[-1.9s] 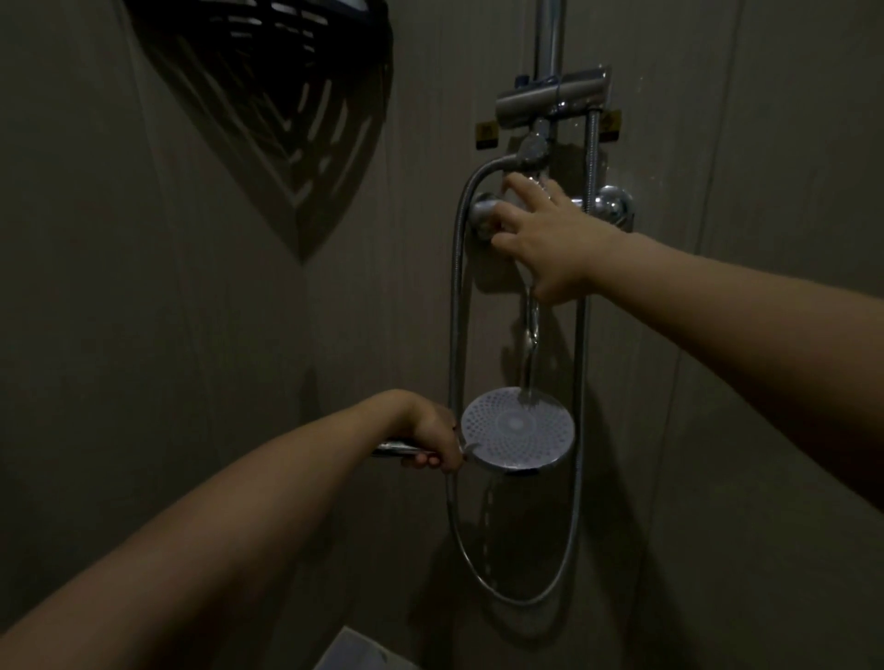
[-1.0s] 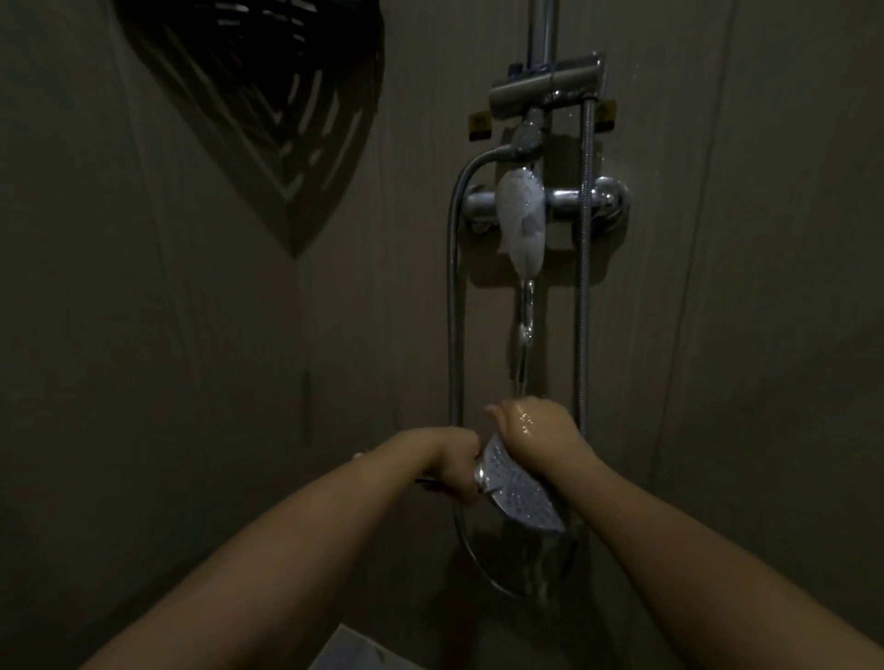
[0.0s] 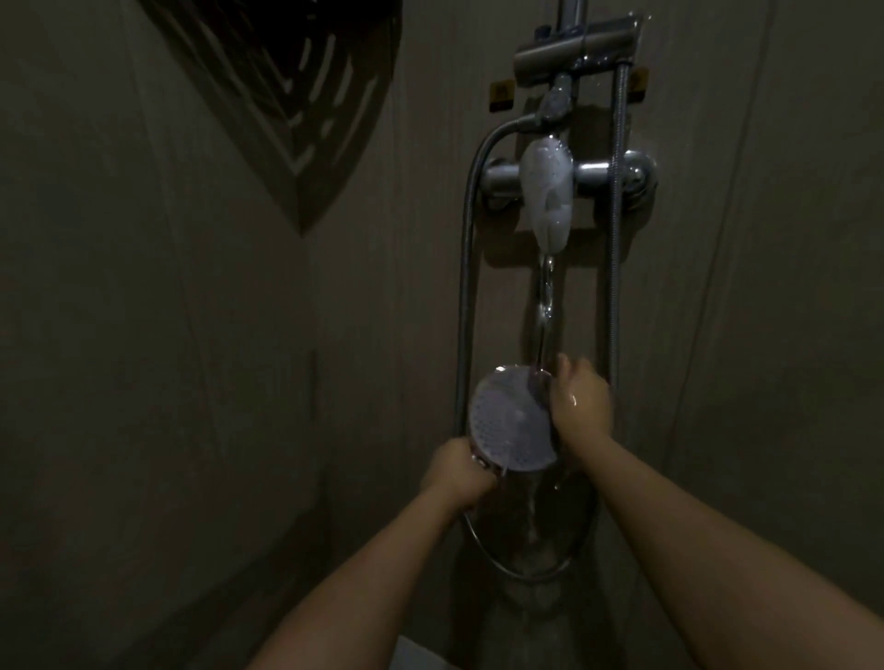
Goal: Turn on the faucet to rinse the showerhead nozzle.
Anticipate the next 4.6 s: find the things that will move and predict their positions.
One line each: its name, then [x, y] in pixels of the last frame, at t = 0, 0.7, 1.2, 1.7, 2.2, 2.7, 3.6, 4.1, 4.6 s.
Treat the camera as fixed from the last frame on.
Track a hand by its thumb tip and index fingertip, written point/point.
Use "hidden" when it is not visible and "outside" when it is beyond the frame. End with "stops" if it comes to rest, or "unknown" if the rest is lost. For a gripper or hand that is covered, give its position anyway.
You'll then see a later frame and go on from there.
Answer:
round chrome showerhead: [511, 421] [473, 384] [469, 386] [487, 410] [486, 421] [524, 436] [532, 457] [477, 412] [446, 388]
left hand: [499, 472]/[497, 466] [479, 388]/[493, 388] [438, 355]/[423, 360] [442, 388]/[461, 393] [456, 400]/[499, 398] [485, 434]/[497, 410] [516, 429]/[515, 451] [459, 428]/[476, 427] [462, 414]/[462, 407]
right hand: [560, 357]/[565, 371] [507, 465]/[514, 487] [512, 464]/[532, 446] [535, 448]/[546, 426] [532, 479]/[534, 472] [557, 476]/[557, 452] [558, 461]/[557, 457] [490, 448]/[505, 442] [513, 479]/[523, 453]

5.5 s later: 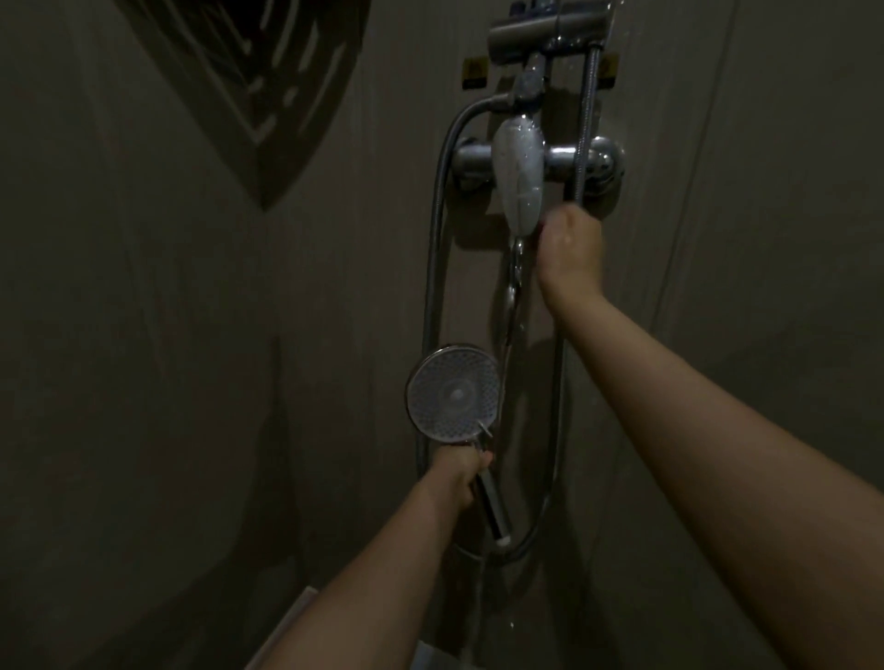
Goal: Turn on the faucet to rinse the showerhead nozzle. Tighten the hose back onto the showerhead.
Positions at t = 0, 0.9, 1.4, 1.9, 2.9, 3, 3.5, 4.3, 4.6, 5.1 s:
round chrome showerhead: [457, 402] [402, 354] [396, 309] [395, 315] [397, 336] [396, 328] [356, 154] outside outside outside
flexible metal shower hose: [511, 555] [511, 555] [511, 555] [511, 555] [511, 555] [511, 555] [511, 555] [511, 555] [511, 555] [529, 417]
left hand: [491, 463]/[497, 455] [442, 409]/[447, 405] [411, 376]/[421, 373] [294, 333]/[345, 330] [383, 368]/[372, 333] [383, 357]/[367, 326] [346, 171]/[335, 138] outside outside outside
right hand: [550, 207]/[528, 223] [439, 488]/[448, 451] [397, 438]/[400, 433] [415, 448]/[420, 450] [400, 448]/[426, 443] [398, 441]/[426, 434] [359, 310]/[384, 292] outside outside [566, 96]/[559, 101]

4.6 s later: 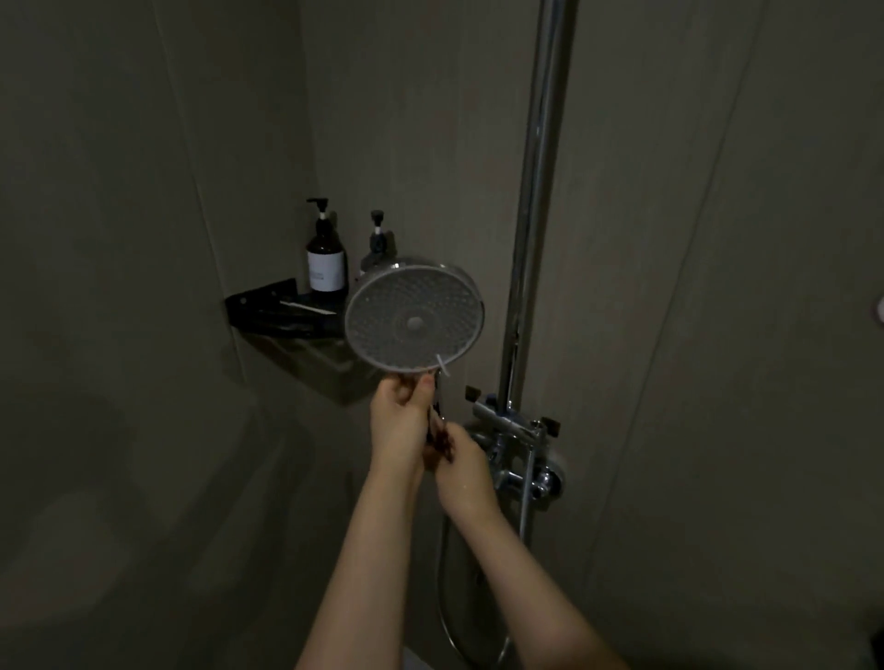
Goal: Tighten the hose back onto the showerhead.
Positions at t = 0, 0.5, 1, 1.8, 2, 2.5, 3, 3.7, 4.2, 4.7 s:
round chrome showerhead: [417, 326] [421, 324] [400, 316] [424, 318] [424, 317] [390, 302] [349, 304] [232, 330] [235, 327] [251, 313]
flexible metal shower hose: [472, 660] [521, 561] [515, 543] [506, 555] [509, 551] [540, 536] [544, 544] [483, 571] [495, 569] [488, 561]
left hand: [428, 376]/[430, 375] [446, 375]/[439, 364] [435, 369]/[431, 366] [460, 370]/[458, 364] [461, 369]/[459, 362] [431, 354]/[430, 356] [413, 353]/[421, 357] [358, 345]/[361, 342] [361, 342]/[361, 339] [372, 338]/[372, 338]
right hand: [426, 448]/[414, 428] [513, 468]/[516, 450] [527, 466]/[522, 462] [515, 444]/[531, 424] [510, 419]/[529, 414] [572, 379]/[571, 389] [498, 425]/[480, 395] [470, 421]/[456, 421] [458, 425]/[465, 402] [473, 403]/[467, 441]

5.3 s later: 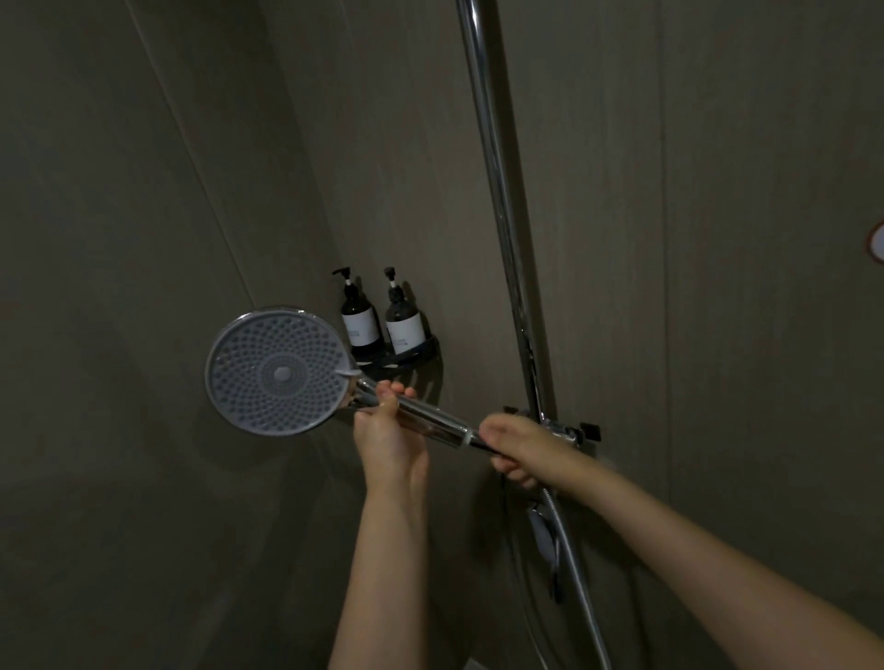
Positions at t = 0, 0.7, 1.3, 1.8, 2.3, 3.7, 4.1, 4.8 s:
round chrome showerhead: [293, 377] [298, 381] [294, 398] [292, 399] [293, 408] [318, 397] [297, 406] [312, 400]
flexible metal shower hose: [579, 580] [564, 577] [573, 576] [566, 575] [562, 577] [574, 583] [563, 591] [567, 587]
left hand: [392, 387]/[389, 383] [394, 382]/[391, 380] [391, 389]/[388, 388] [388, 389]/[385, 388] [391, 396]/[385, 394] [412, 401]/[408, 398] [394, 405]/[389, 403] [400, 401]/[402, 403]
right hand: [470, 432]/[478, 451] [472, 438]/[483, 424] [478, 448]/[480, 427] [479, 441]/[477, 425] [478, 443]/[478, 436] [476, 462]/[476, 456] [469, 469]/[469, 438] [470, 442]/[466, 464]

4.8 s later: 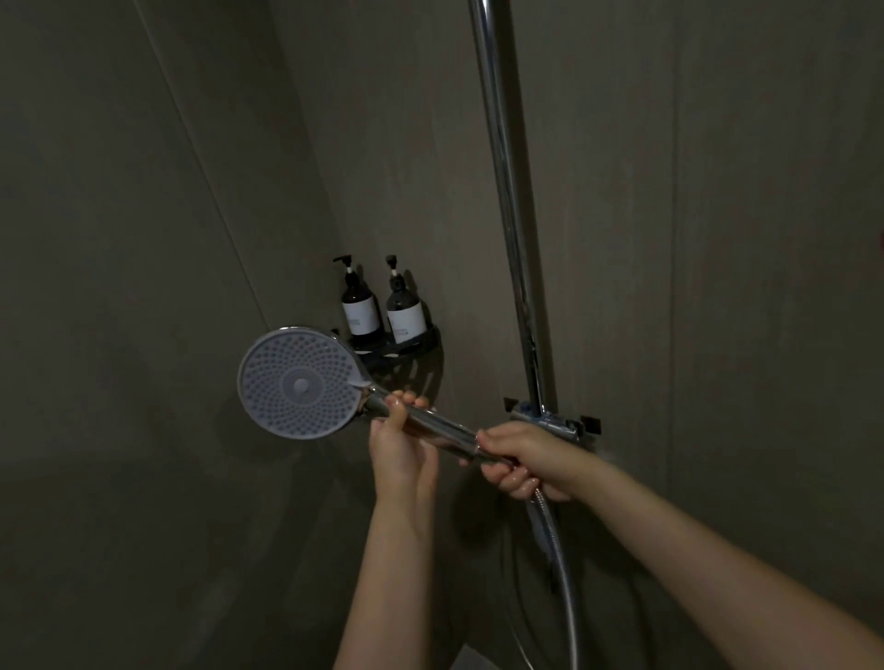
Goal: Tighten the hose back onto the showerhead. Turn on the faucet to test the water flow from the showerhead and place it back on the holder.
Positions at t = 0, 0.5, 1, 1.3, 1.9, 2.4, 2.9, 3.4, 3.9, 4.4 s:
round chrome showerhead: [311, 388] [320, 374] [315, 366] [322, 375] [305, 388] [342, 410] [361, 428] [375, 435] [385, 431] [398, 426]
flexible metal shower hose: [565, 580] [572, 583] [562, 588] [568, 600] [560, 613] [566, 658] [561, 660] [512, 636] [508, 631] [519, 623]
left hand: [400, 390]/[402, 393] [409, 389]/[409, 389] [413, 382]/[407, 381] [415, 389]/[408, 388] [405, 384]/[399, 407] [439, 420]/[426, 441] [450, 441]/[436, 459] [453, 454]/[438, 469] [463, 452]/[445, 466] [471, 451]/[456, 463]
right hand: [471, 433]/[466, 455] [458, 471]/[470, 463] [458, 467]/[476, 471] [470, 461]/[473, 459] [442, 491]/[467, 496] [474, 511]/[469, 514] [480, 522]/[481, 536] [551, 464]/[541, 472] [524, 451]/[511, 451] [518, 459]/[516, 473]

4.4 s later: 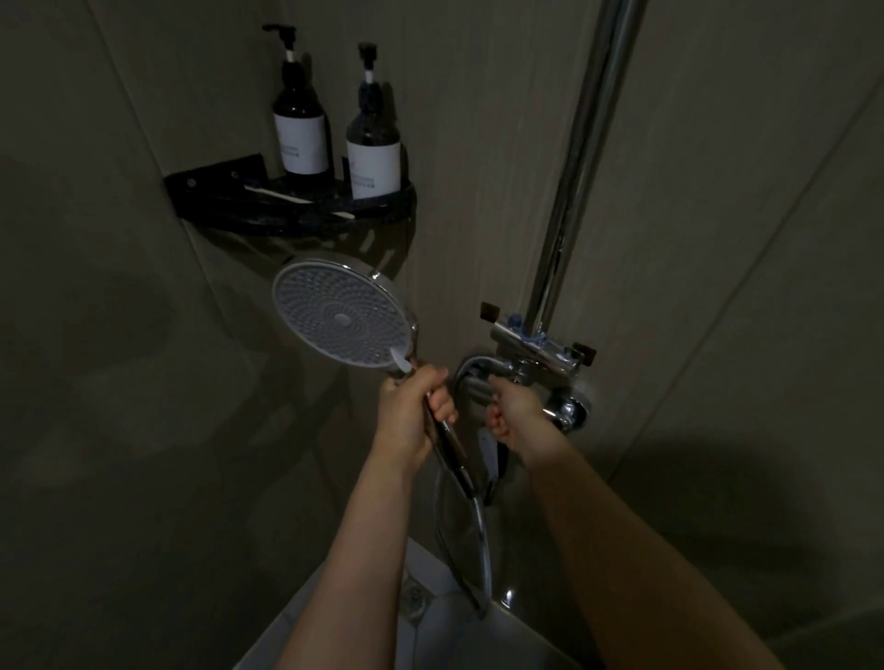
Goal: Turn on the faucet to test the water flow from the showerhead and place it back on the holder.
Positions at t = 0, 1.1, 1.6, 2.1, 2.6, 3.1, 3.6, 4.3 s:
round chrome showerhead: [351, 323] [365, 311] [432, 271] [358, 271] [398, 284] [422, 300] [440, 311] [438, 321]
flexible metal shower hose: [486, 594] [487, 597] [476, 581] [447, 590] [451, 602] [437, 632] [415, 642] [398, 662]
left hand: [447, 371]/[429, 388] [419, 355]/[423, 369] [444, 367]/[444, 356] [390, 356]/[381, 361] [405, 372]/[406, 364] [415, 384]/[419, 381] [417, 398]/[421, 400] [424, 398]/[424, 399]
right hand: [488, 379]/[486, 396] [445, 463]/[446, 449] [429, 457]/[422, 439] [489, 459]/[492, 462] [501, 458]/[500, 464] [501, 457]/[499, 465] [498, 457]/[496, 463] [484, 470]/[486, 466]

